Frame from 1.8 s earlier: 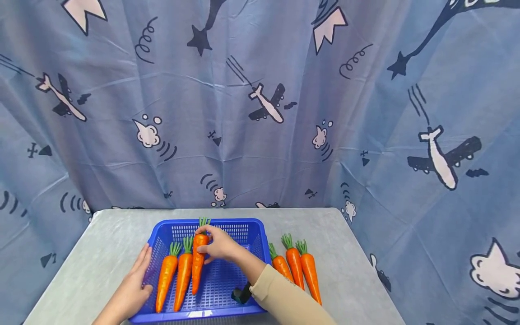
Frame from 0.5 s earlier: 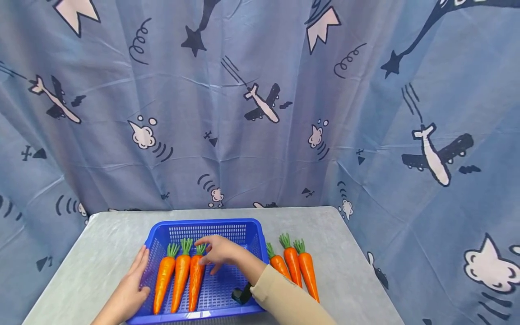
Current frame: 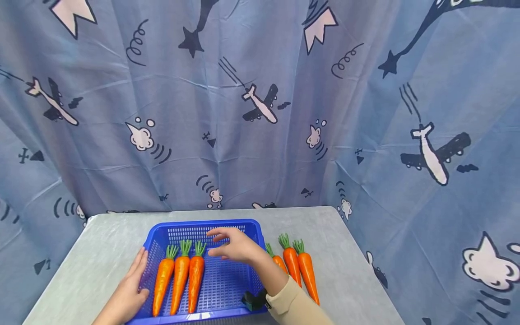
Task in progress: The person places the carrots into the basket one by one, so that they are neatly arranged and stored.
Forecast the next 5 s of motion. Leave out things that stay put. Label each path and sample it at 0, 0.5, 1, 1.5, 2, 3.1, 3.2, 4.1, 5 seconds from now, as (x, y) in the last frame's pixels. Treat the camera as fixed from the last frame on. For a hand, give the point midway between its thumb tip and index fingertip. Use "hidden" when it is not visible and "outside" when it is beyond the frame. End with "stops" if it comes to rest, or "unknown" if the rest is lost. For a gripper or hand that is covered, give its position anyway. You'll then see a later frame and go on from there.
orange carrot with green top: (308, 273) (308, 273) (308, 273) (308, 273) (308, 273) (308, 264) (307, 258) (275, 236) (231, 240)
right hand: (216, 245) (242, 230) (268, 232) (292, 237) (311, 246) (313, 247) (313, 242) (287, 219) (240, 224)

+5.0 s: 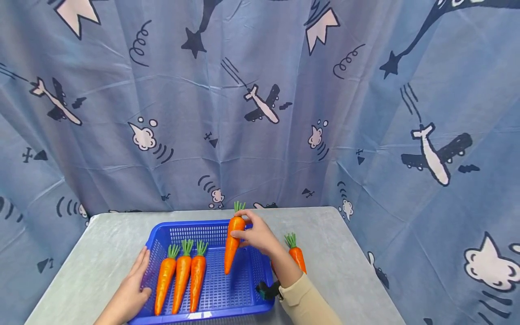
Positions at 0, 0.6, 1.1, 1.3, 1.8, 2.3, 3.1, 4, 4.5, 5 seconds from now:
orange carrot with green top: (233, 239) (212, 256) (209, 271) (209, 274) stops
right hand: (241, 224) (220, 240) (217, 256) (217, 262) (219, 261) (224, 245) (248, 237) (301, 242) (302, 256) (305, 244)

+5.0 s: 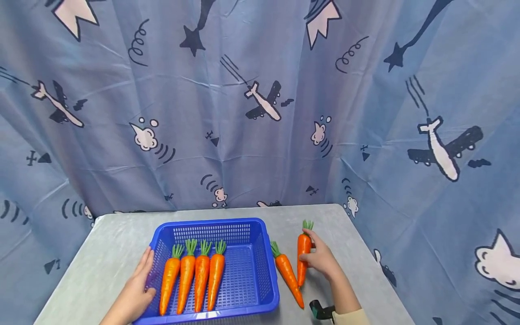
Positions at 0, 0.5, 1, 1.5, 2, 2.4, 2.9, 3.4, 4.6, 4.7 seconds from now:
orange carrot with green top: (303, 255) (285, 238) (264, 235) (249, 240) (233, 252) (229, 264) (232, 276) stops
right hand: (309, 243) (293, 225) (271, 222) (255, 228) (238, 236) (233, 248) (235, 263) (240, 256) (284, 242) (286, 246)

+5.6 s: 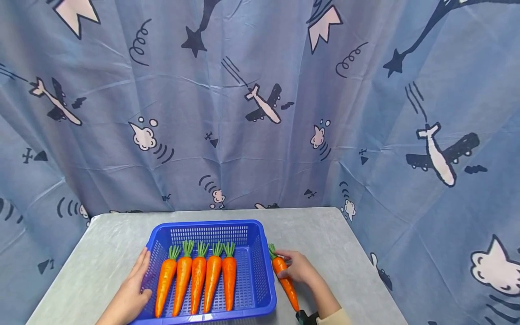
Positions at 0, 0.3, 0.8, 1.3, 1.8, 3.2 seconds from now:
orange carrot with green top: (285, 278) (283, 281) (281, 260) (272, 248) (257, 244) (206, 253)
right hand: (285, 263) (283, 265) (286, 244) (281, 230) (267, 225) (217, 235)

